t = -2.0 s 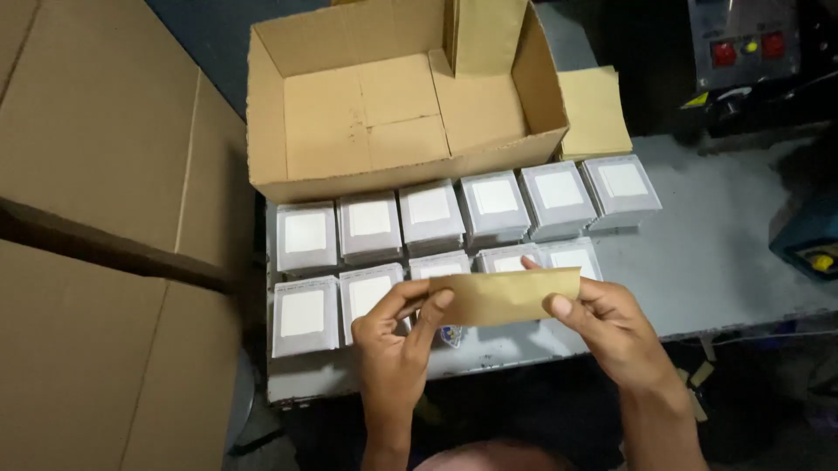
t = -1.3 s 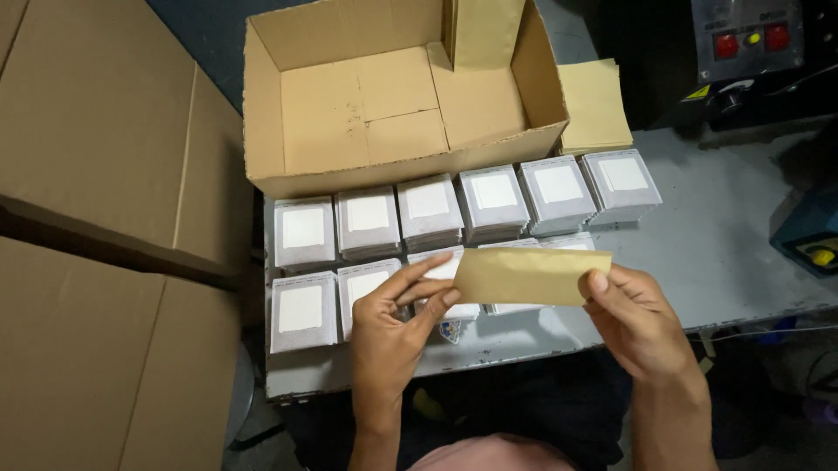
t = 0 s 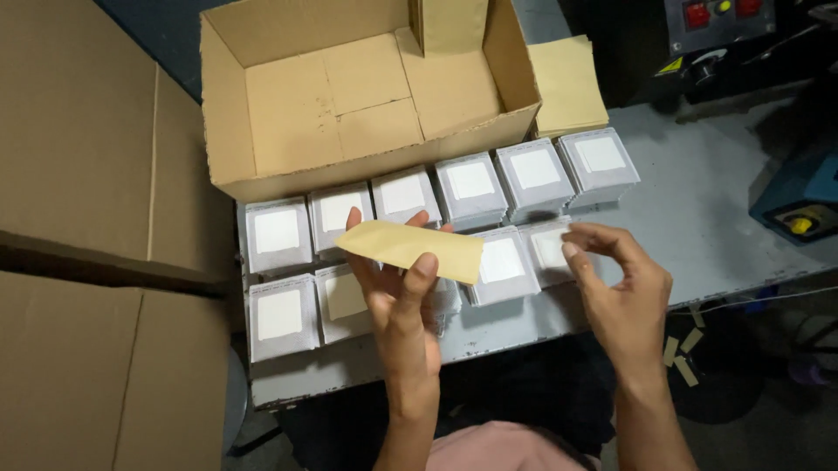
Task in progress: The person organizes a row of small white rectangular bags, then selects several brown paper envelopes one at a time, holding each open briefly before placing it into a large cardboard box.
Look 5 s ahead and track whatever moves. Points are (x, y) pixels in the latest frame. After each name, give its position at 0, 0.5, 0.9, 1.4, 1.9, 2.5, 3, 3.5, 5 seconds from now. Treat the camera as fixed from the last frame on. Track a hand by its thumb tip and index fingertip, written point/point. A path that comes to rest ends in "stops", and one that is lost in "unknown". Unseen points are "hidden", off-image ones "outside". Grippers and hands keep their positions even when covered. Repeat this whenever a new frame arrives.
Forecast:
brown paper envelope: (412, 250) (421, 248) (430, 244) (428, 245) (436, 250) (442, 252) (458, 259) (514, 297) (505, 93)
small white filter bag: (554, 251) (567, 251) (580, 246) (555, 265) (533, 270) hidden hidden hidden hidden
left hand: (428, 261)/(355, 212) (434, 257)/(363, 213) (438, 248)/(372, 212) (423, 246)/(375, 219) (452, 254)/(375, 219) (454, 256)/(387, 223) (444, 259)/(413, 220) (490, 266)/(497, 261) (459, 85)/(462, 76)
right hand: (569, 246)/(572, 228) (546, 281)/(596, 227) (575, 268)/(586, 249) (549, 272)/(567, 258) (529, 276)/(540, 261) (511, 278)/(523, 258) (497, 290)/(537, 231) (525, 262)/(519, 253) (569, 66)/(576, 46)

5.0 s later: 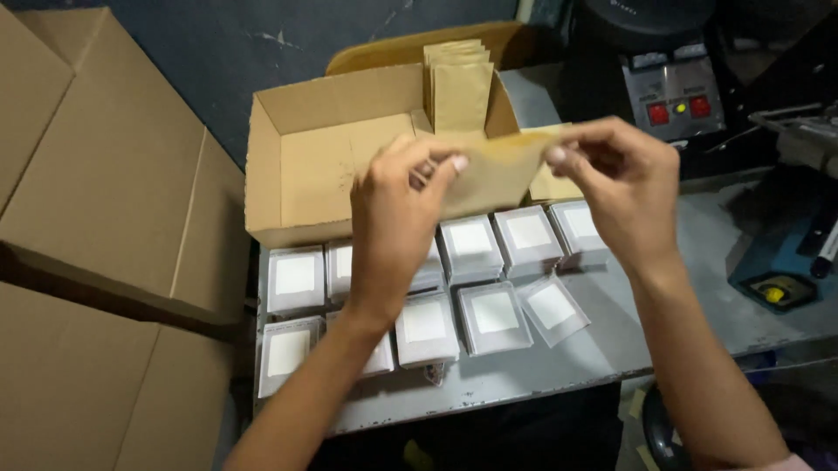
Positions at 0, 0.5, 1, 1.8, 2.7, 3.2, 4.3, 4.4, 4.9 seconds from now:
brown paper envelope: (495, 170) (471, 116) (466, 99) stops
brown paper envelope: (555, 181) (555, 181) (555, 181) (555, 181) (588, 141) (489, 260) (490, 284) (487, 286) (499, 326)
left hand: (461, 163)/(464, 156) (443, 99)/(445, 96) (435, 91)/(441, 82) (430, 99)/(436, 87) (464, 208)/(457, 187) (465, 276)/(440, 302) (467, 316)/(461, 304) (465, 313)/(461, 314) (458, 311)/(446, 275)
right hand: (545, 152)/(550, 138) (513, 91)/(509, 79) (501, 79)/(499, 67) (542, 103)/(541, 85) (596, 136)/(612, 125) (517, 260)/(513, 253) (506, 301)/(498, 266) (503, 295)/(492, 268) (506, 295)/(493, 282)

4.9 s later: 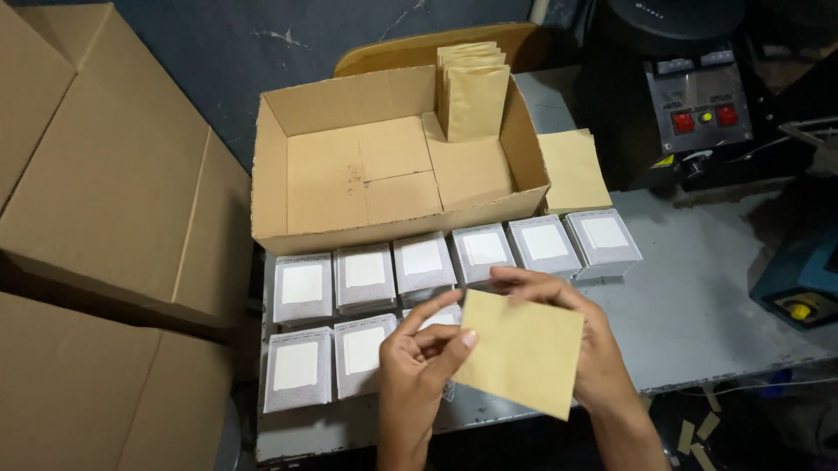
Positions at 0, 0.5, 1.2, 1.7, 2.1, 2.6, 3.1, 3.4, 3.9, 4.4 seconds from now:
brown paper envelope: (519, 352) (482, 321) (490, 325) (492, 324) (486, 327) (514, 310) (496, 334) (485, 309) (440, 313) (431, 306)
left hand: (475, 335)/(461, 293) (440, 331)/(431, 317) (436, 343)/(433, 332) (437, 333)/(435, 325) (433, 321)/(439, 320) (460, 332)/(453, 306) (445, 322)/(455, 313) (467, 344)/(386, 282) (453, 327)/(399, 274) (441, 314)/(391, 269)
right hand: (528, 320)/(513, 305) (524, 324)/(549, 304) (527, 331)/(524, 333) (538, 324)/(523, 321) (533, 332)/(518, 345) (564, 302)/(529, 292) (541, 330)/(512, 326) (508, 370)/(500, 316) (489, 378)/(487, 329) (564, 339)/(594, 297)

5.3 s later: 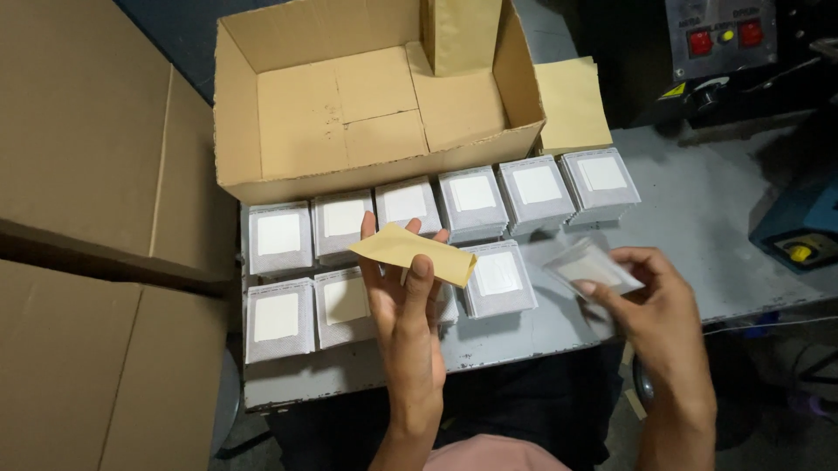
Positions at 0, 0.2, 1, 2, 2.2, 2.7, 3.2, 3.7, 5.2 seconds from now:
brown paper envelope: (415, 255) (425, 256) (422, 267) (434, 273) (431, 272) (437, 269) (436, 269) (490, 277) (470, 27)
small white filter bag: (591, 271) (584, 265) (506, 293) (502, 294) hidden hidden hidden hidden hidden
left hand: (420, 258)/(370, 214) (432, 260)/(379, 217) (433, 274)/(373, 228) (448, 283)/(395, 239) (443, 279)/(392, 237) (450, 273)/(406, 232) (441, 271)/(413, 233) (437, 279)/(441, 235) (439, 18)/(439, 11)
right hand: (588, 290)/(606, 263) (583, 280)/(606, 253) (518, 301)/(520, 292) (512, 293)/(511, 293) (503, 298)/(525, 281) (511, 298)/(521, 255) (491, 303)/(499, 260) (522, 277)/(533, 260) (514, 2)/outside

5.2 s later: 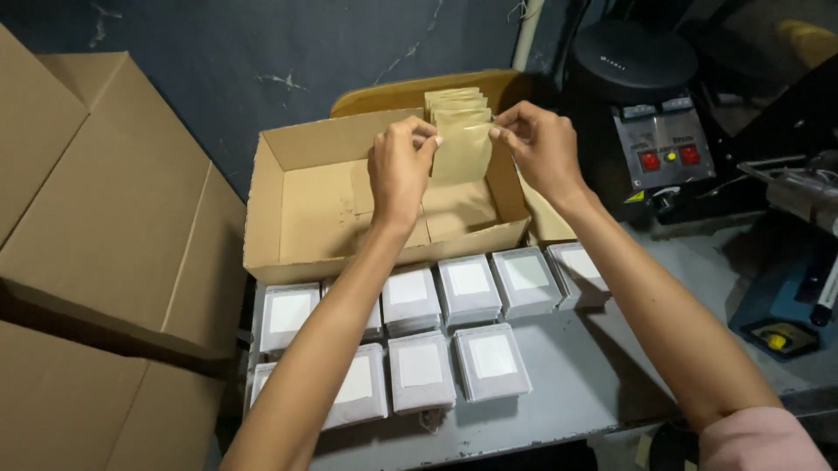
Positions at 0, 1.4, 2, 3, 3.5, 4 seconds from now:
brown paper envelope: (547, 220) (547, 220) (547, 220) (547, 220) (543, 198) (572, 186)
left hand: (438, 143)/(438, 138) (435, 147)/(435, 138) (448, 180)/(444, 165) (457, 216)/(455, 195) (454, 226)/(453, 203) (452, 246)/(450, 217)
right hand: (496, 133)/(495, 122) (496, 129)/(493, 120) (542, 219)/(563, 187) (541, 221)/(569, 181) (542, 224)/(566, 179) (575, 181)/(584, 176)

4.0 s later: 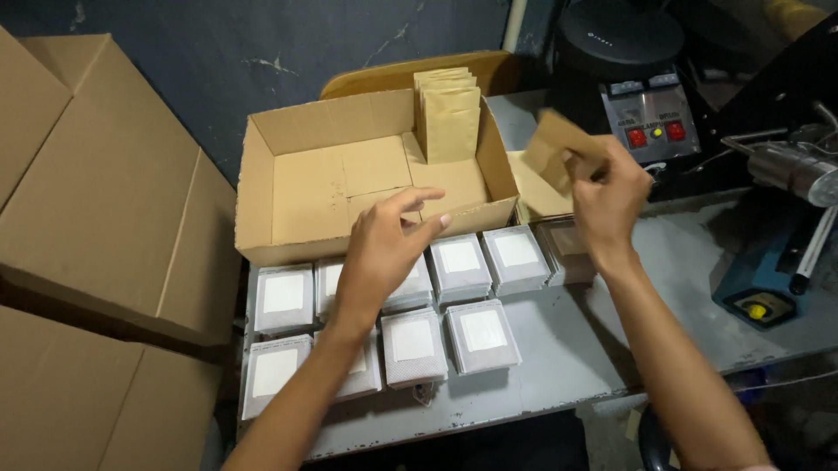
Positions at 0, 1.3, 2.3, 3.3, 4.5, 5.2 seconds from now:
brown paper envelope: (560, 152) (437, 356) (444, 429) (441, 439) (442, 393) (467, 367)
left hand: (445, 220)/(442, 192) (435, 370)/(442, 345) (379, 439)/(441, 372) (417, 448)/(409, 455) (397, 408)/(390, 408) (433, 398)/(425, 392)
right hand: (566, 156)/(575, 151) (504, 357)/(512, 367) (498, 424)/(504, 433) (512, 432)/(519, 408) (507, 416)/(512, 399) (507, 373)/(526, 371)

